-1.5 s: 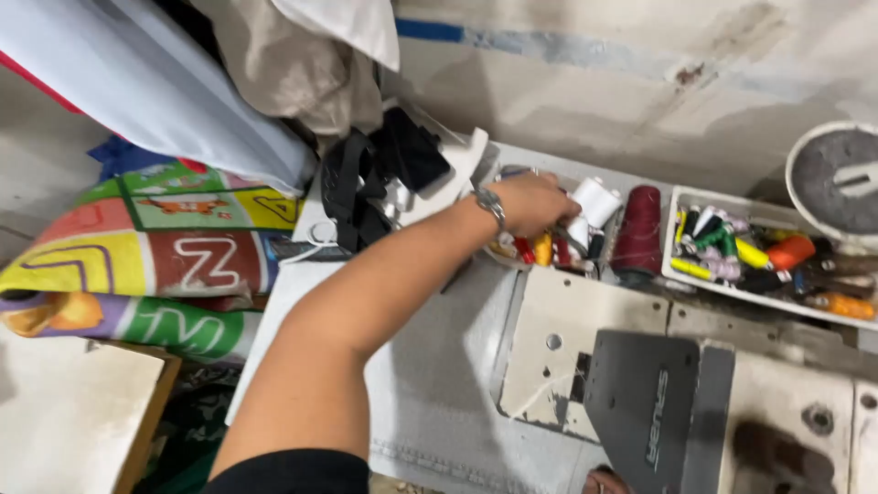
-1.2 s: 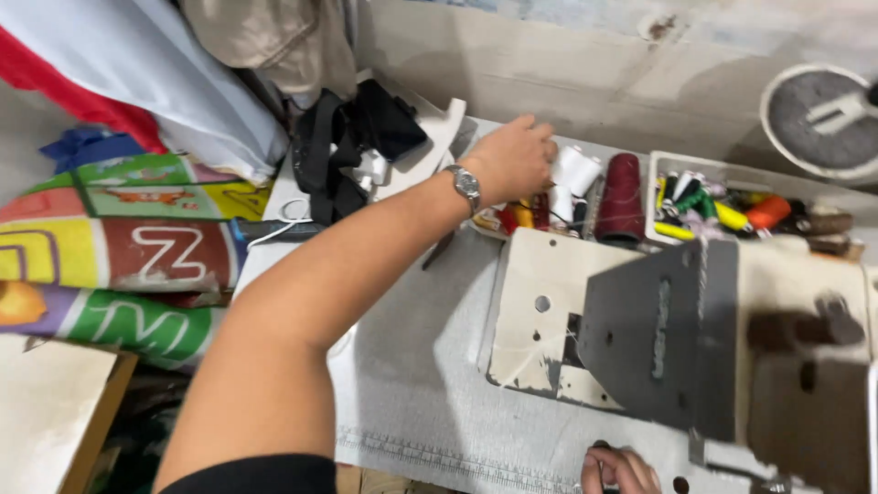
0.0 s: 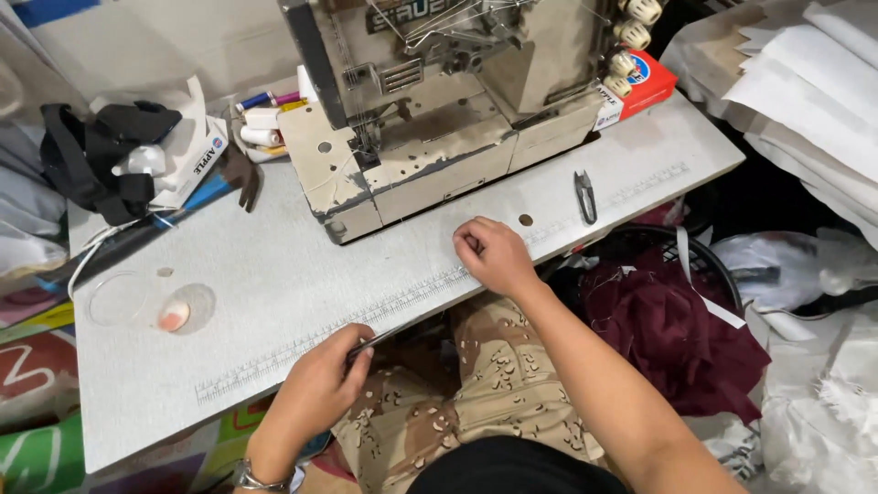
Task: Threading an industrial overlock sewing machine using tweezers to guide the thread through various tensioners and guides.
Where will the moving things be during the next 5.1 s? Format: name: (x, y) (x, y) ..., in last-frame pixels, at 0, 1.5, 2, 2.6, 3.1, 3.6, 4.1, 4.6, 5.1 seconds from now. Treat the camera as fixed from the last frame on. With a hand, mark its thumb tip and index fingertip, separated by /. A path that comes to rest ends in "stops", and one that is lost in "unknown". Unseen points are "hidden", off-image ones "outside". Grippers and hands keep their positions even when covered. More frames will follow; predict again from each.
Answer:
curved metal tweezers: (376, 339) (338, 312) (427, 178) (394, 130) (398, 134) (383, 260) (472, 189) (476, 196) (490, 190)
white thread strands: hidden hidden (352, 158) (352, 158) (371, 147) (376, 170) (348, 122) (360, 138) (360, 135)
left hand: (372, 352)/(373, 340) (340, 327)/(347, 309) (364, 215)/(353, 181) (366, 209)/(364, 182) (359, 212)/(360, 184) (388, 203)/(397, 219) (352, 188)/(381, 192) (372, 140)/(353, 142) (358, 146)/(372, 153)
right hand: (458, 240)/(454, 243) (458, 231)/(454, 239) (448, 206)/(441, 199) (427, 152)/(426, 144) (417, 155)/(415, 155) (418, 273)/(415, 274) (497, 211)/(491, 206) (500, 210)/(493, 202) (502, 212)/(495, 199)

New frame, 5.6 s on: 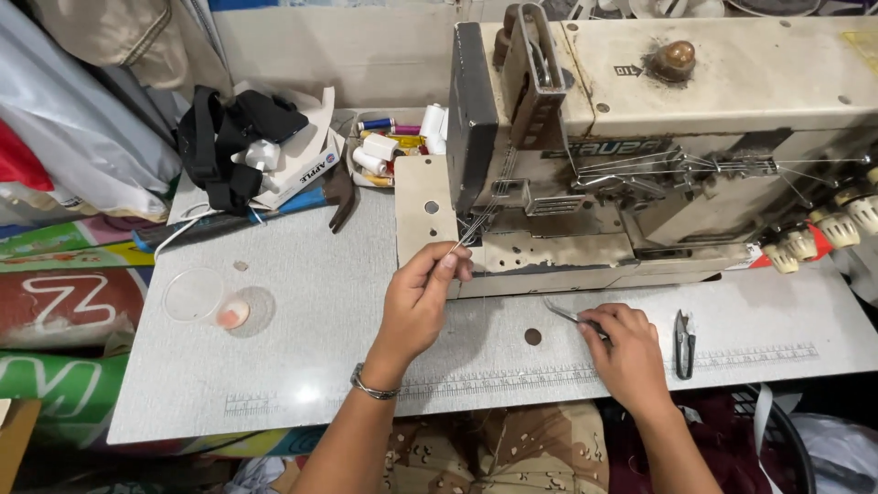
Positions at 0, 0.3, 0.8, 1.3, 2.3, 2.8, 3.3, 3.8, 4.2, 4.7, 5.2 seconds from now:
curved metal tweezers: (573, 318) (577, 322) (596, 329) stops
black thread snips: (683, 344) (683, 344) (693, 333) (484, 248) (558, 334) (560, 326) stops
white thread strands: (468, 233) (473, 232) (464, 232) (464, 235) (450, 221) (446, 254) (464, 240) (404, 200) (459, 217) (445, 215) (394, 166)
left hand: (452, 258)/(470, 254) (451, 258)/(468, 257) (441, 251)/(463, 250) (443, 254)/(463, 253) (439, 225)/(443, 204) (416, 278)/(427, 287) (464, 249)/(457, 241) (356, 165)/(353, 162) (455, 214)/(448, 215) (441, 219)/(444, 194) (344, 132)/(349, 141)
right hand: (583, 330)/(582, 315) (590, 338)/(591, 318) (699, 343)/(694, 335) (489, 264)/(488, 242) (528, 328)/(515, 329) (529, 324)/(517, 324) stops

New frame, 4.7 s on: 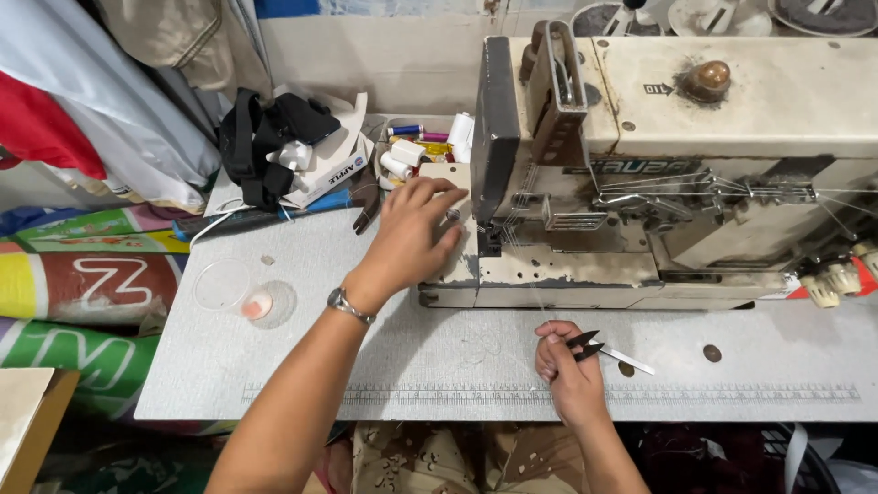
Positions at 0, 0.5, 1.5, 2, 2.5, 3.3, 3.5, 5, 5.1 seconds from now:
black thread snips: (583, 346) (583, 347) (573, 348) (565, 360) (552, 366) (707, 361) (703, 362) (767, 383) (729, 377)
white thread strands: (466, 226) (419, 175) (443, 247) (408, 192) hidden hidden hidden (445, 253) (421, 256)
left hand: (462, 231)/(466, 206) (373, 140)/(377, 150) (424, 239)/(403, 269) (355, 157)/(360, 189) (340, 193)/(345, 185) (258, 210)/(269, 203) (237, 186)/(254, 180) (419, 260)/(403, 290) (386, 261)/(381, 293)
right hand: (549, 338)/(537, 338) (548, 338)/(536, 338) (541, 342)/(530, 339) (537, 346)/(524, 341) (529, 355)/(514, 338) (706, 371)/(690, 331) (699, 361)/(684, 334) (747, 359)/(738, 342) (695, 360)/(705, 331)

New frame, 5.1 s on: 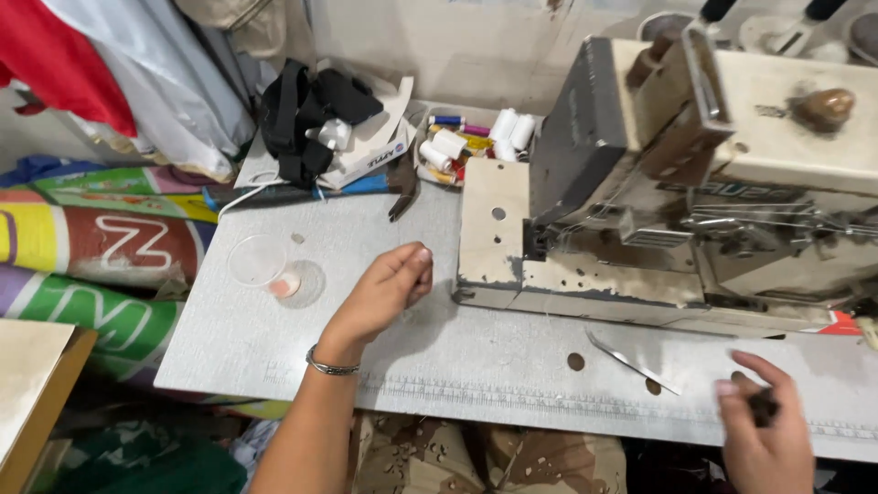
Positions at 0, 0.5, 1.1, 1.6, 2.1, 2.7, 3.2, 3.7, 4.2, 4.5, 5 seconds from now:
black thread snips: (761, 406) (474, 287) (505, 322) (521, 375) (724, 370) stops
white thread strands: (462, 251) (432, 274) (413, 305) hidden hidden hidden hidden hidden hidden hidden hidden
dark thread strands: hidden hidden hidden hidden hidden hidden hidden (521, 324) (539, 345) (519, 359) (514, 362)
left hand: (427, 252)/(417, 284) (406, 282)/(417, 277) (386, 327)/(399, 322) (346, 380)/(360, 383) (289, 473)/(293, 486) (459, 410)/(464, 384) (506, 442)/(509, 457) (459, 444)/(476, 444) (510, 479)/(518, 469) (460, 466)/(475, 460) (491, 444)/(509, 431)
right hand: (725, 385)/(737, 357) (470, 301)/(476, 279) (498, 335)/(502, 307) (523, 393)/(519, 354) (703, 361)/(720, 345) (529, 402)/(514, 389) (549, 434)/(522, 402) (477, 471)/(456, 461) (555, 438)/(538, 394) (525, 423)/(500, 419) (606, 483)/(584, 454)

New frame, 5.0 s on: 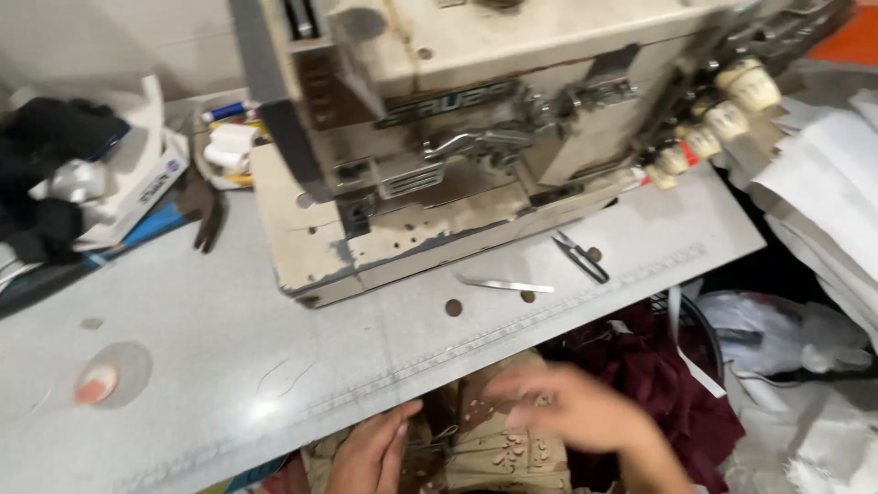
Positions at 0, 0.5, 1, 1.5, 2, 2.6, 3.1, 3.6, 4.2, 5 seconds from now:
black thread snips: (582, 257) (593, 257) (424, 422) (398, 428) (440, 326) (426, 335) (436, 333) stops
dark thread strands: (388, 343) (381, 346) (374, 369) (361, 346) (359, 310) (416, 282) (421, 285) (387, 280) (369, 299) (369, 313)
left hand: (402, 428)/(419, 404) (384, 442)/(393, 418) (369, 458)/(375, 457) (367, 452)/(377, 453) outside (355, 336)/(357, 312) (369, 246)/(373, 249) (399, 370)/(404, 364) (346, 365)/(347, 361) (359, 391)/(369, 374)
right hand: (508, 411)/(487, 392) (607, 261)/(601, 254) (409, 435)/(405, 417) (389, 440)/(395, 437) (428, 322)/(423, 280) (434, 333)/(411, 320) (456, 347)/(431, 340) (407, 317)/(382, 278) (548, 269)/(537, 268) (523, 280)/(516, 268)

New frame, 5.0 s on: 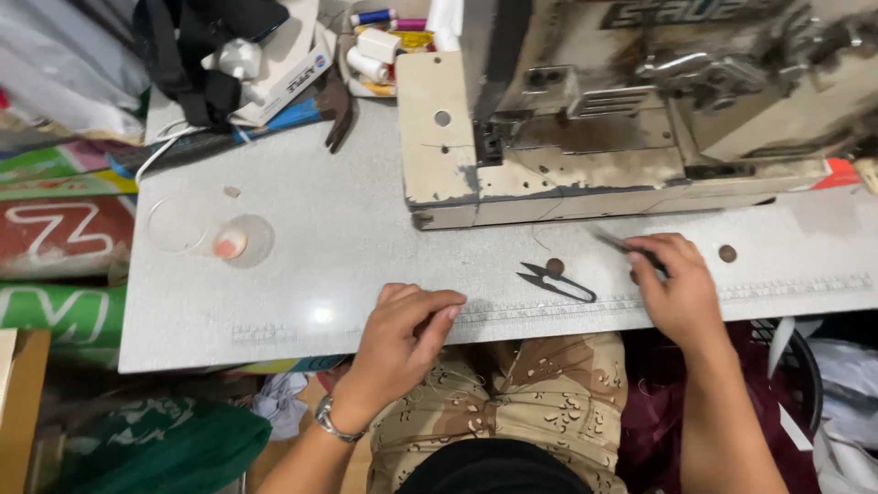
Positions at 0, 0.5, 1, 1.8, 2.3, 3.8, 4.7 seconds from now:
curved metal tweezers: (624, 247) (591, 318) (526, 335) (557, 288) (527, 169) (522, 164) (522, 163)
dark thread strands: (473, 247) (481, 255) (496, 262) (488, 270) (482, 185) stops
left hand: (455, 316)/(465, 303) (464, 306)/(482, 298) (481, 308)/(503, 300) (435, 303)/(437, 267) (391, 298)/(403, 287) (402, 302)/(413, 291) (401, 303)/(412, 291)
right hand: (636, 259)/(630, 244) (593, 338)/(575, 299) (524, 353)/(520, 315) (557, 310)/(540, 271) (545, 182)/(544, 214) (542, 175)/(519, 167) (542, 174)/(522, 186)

